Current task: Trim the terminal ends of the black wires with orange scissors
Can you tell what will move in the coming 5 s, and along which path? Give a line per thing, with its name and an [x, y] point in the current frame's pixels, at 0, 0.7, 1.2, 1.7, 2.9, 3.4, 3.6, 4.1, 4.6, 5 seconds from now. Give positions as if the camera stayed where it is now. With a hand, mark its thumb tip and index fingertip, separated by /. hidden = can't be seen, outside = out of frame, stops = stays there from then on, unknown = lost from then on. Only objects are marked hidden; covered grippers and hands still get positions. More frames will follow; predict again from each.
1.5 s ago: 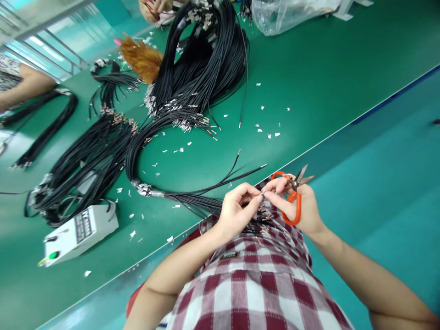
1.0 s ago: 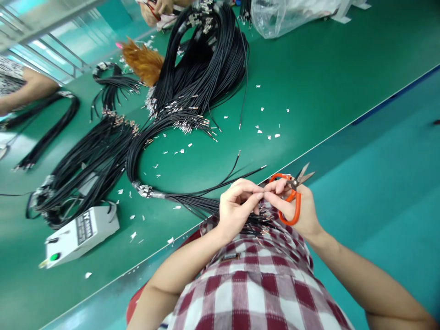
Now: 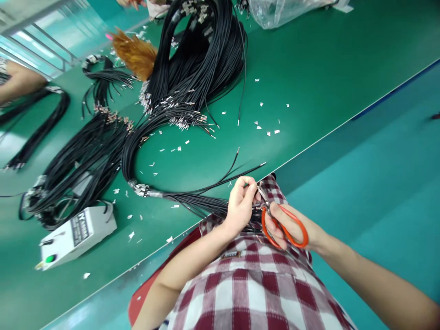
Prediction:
orange-handled scissors: [276, 218] [311, 194] [297, 179] [285, 190] [288, 185] [287, 188] [287, 189] [290, 187] [287, 215] [285, 211]
black wire with stripped tip: [255, 186] [261, 182] [266, 182] [260, 190] [260, 195] [259, 194] stops
left hand: [259, 181]/[255, 187] [264, 184]/[262, 190] [263, 186]/[270, 184] [263, 192]/[261, 195] [262, 198]/[263, 199] [261, 197]/[262, 199] [260, 194]/[258, 197] [261, 192]/[260, 199] [262, 192]/[258, 194] [261, 194]/[259, 198]
right hand: [269, 201]/[272, 232] [312, 182]/[301, 206] [276, 177]/[280, 179] [262, 193]/[271, 194] [266, 190]/[273, 188] [268, 192]/[273, 188] [265, 191]/[273, 190] [263, 189]/[277, 190] [267, 218]/[283, 224] [261, 213]/[284, 219]

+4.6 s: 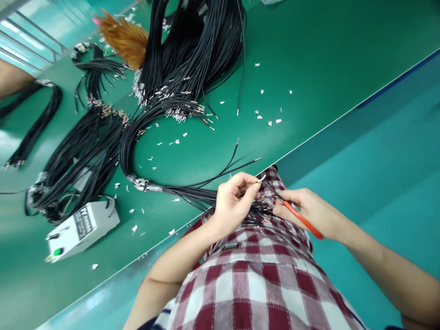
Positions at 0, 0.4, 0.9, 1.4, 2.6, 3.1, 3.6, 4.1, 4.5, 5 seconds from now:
orange-handled scissors: [290, 207] [288, 203] [288, 202] [282, 200] [276, 212] [278, 213] [293, 195] [294, 202] [296, 191] [287, 185]
black wire with stripped tip: [259, 182] [262, 183] [262, 183] [260, 182] [260, 206] [262, 210] [267, 213] [267, 210] [264, 201] [259, 195]
left hand: [263, 184]/[259, 186] [263, 186]/[261, 191] [264, 185]/[261, 190] [265, 184]/[259, 190] [272, 209]/[263, 215] [277, 216]/[265, 220] [270, 211]/[266, 220] [271, 207]/[265, 218] [269, 203]/[263, 208] [264, 197]/[263, 203]
right hand: [269, 210]/[286, 216] [263, 205]/[287, 210] [263, 207]/[283, 209] [262, 200]/[284, 207] [274, 203]/[281, 210] [276, 211]/[281, 217] [274, 213]/[282, 203] [274, 207]/[279, 207] [271, 198]/[281, 196] [259, 195]/[274, 192]

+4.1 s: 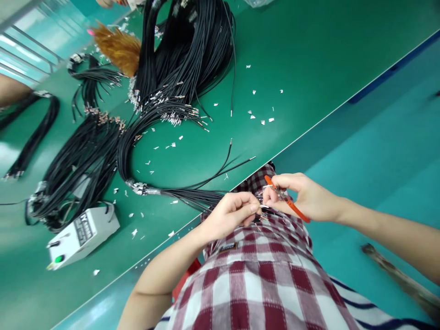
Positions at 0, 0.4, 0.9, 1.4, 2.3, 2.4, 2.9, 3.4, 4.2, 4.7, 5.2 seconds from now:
orange-handled scissors: [285, 197] [286, 186] [277, 181] [286, 174] [277, 177] [277, 176] [278, 178] [280, 178] [273, 160] [282, 177] [280, 175]
black wire with stripped tip: [260, 206] [256, 198] [251, 192] [255, 187] [246, 182] [247, 183] [244, 185] [246, 182] [248, 195] [252, 184] [251, 184]
left hand: [263, 203]/[259, 215] [261, 199]/[257, 204] [256, 194]/[256, 200] [256, 190]/[254, 195] [247, 184]/[250, 189] [248, 183]/[250, 188] [248, 184]/[249, 191] [245, 182]/[249, 188] [250, 195]/[251, 202] [254, 184]/[251, 190] [254, 185]/[248, 190]
right hand: [266, 203]/[272, 203] [263, 195]/[273, 192] [250, 191]/[265, 188] [259, 179]/[271, 176] [253, 179]/[262, 179] [252, 180]/[263, 179] [250, 180]/[264, 182] [254, 185]/[268, 184] [253, 168]/[267, 166] [258, 182]/[270, 182] [256, 181]/[269, 179]

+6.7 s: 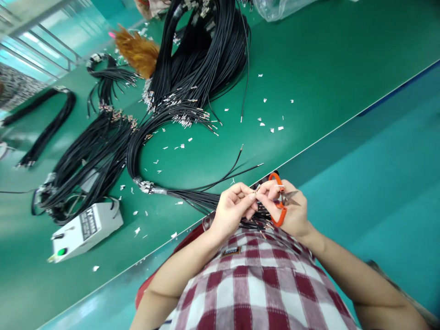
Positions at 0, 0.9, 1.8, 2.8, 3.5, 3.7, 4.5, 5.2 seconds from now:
orange-handled scissors: [279, 198] [270, 188] [271, 194] [278, 192] [277, 192] [274, 198] [289, 187] [288, 175]
black wire with stripped tip: [255, 192] [247, 189] [243, 188] [255, 189] [254, 189] [253, 189] [259, 206] hidden
black wire with stripped tip: [235, 176] [235, 176] [235, 176] [235, 176] [235, 176] [235, 176] [235, 176] [260, 181]
left hand: [258, 192]/[253, 196] [255, 190]/[247, 195] [250, 188]/[245, 193] [258, 192]/[254, 198] [260, 191]/[252, 195] [259, 190]/[252, 193] [264, 206]/[264, 213] [257, 188]/[261, 186]
right hand: [259, 195]/[270, 201] [267, 184]/[272, 184] [264, 193]/[273, 197] [270, 192]/[283, 189] [272, 188]/[283, 188] [268, 199]/[281, 200] [270, 183]/[279, 184] [267, 179]/[271, 179]

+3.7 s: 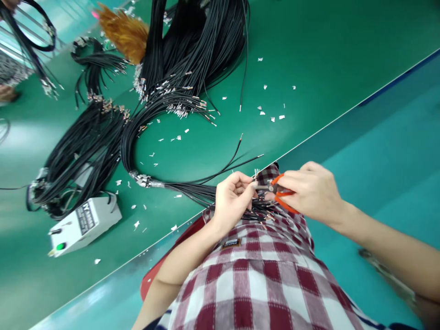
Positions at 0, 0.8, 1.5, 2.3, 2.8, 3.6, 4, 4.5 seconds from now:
orange-handled scissors: [276, 189] [291, 178] [291, 165] [279, 177] [276, 175] [287, 198] [282, 201] [281, 197]
black wire with stripped tip: [254, 181] [261, 198] hidden hidden hidden hidden hidden hidden
black wire with stripped tip: [235, 167] [235, 167] [261, 172] [252, 183] [247, 183] [248, 180] [254, 182] [254, 181]
left hand: [261, 181]/[253, 185] [266, 198]/[265, 204] [258, 179]/[263, 177] [250, 186]/[252, 189] [249, 181]/[251, 193] [250, 181]/[248, 187] [256, 185]/[252, 189] [256, 183]/[252, 189]
right hand: [270, 190]/[283, 191] [271, 174]/[281, 175] [269, 169]/[273, 169] [260, 180]/[268, 178] [252, 179]/[264, 175] [264, 195]/[274, 197] [257, 203]/[277, 206] [256, 203]/[278, 206]

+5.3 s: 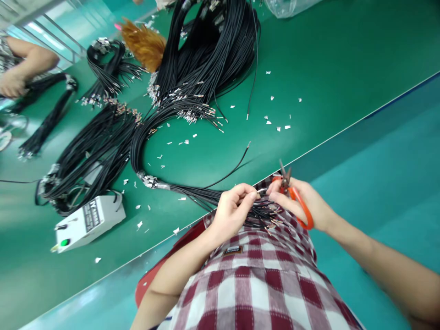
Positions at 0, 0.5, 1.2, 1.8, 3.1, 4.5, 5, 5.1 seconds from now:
orange-handled scissors: [290, 193] [276, 205] [281, 204] [293, 195] [285, 204] [289, 188] [285, 184] [284, 184]
black wire with stripped tip: [257, 192] [261, 200] [261, 203] [265, 201] [266, 213] [255, 195] stops
left hand: [259, 192]/[257, 200] [267, 202]/[260, 213] [266, 203]/[261, 215] [264, 203]/[265, 212] [268, 212]/[266, 225] [254, 195]/[255, 201] stops
right hand: [268, 197]/[274, 198] [275, 200]/[278, 205] [275, 202]/[282, 205] [277, 203]/[275, 200] [275, 211]/[279, 210] [265, 197]/[274, 189] [259, 194]/[269, 186] [259, 194]/[270, 185]

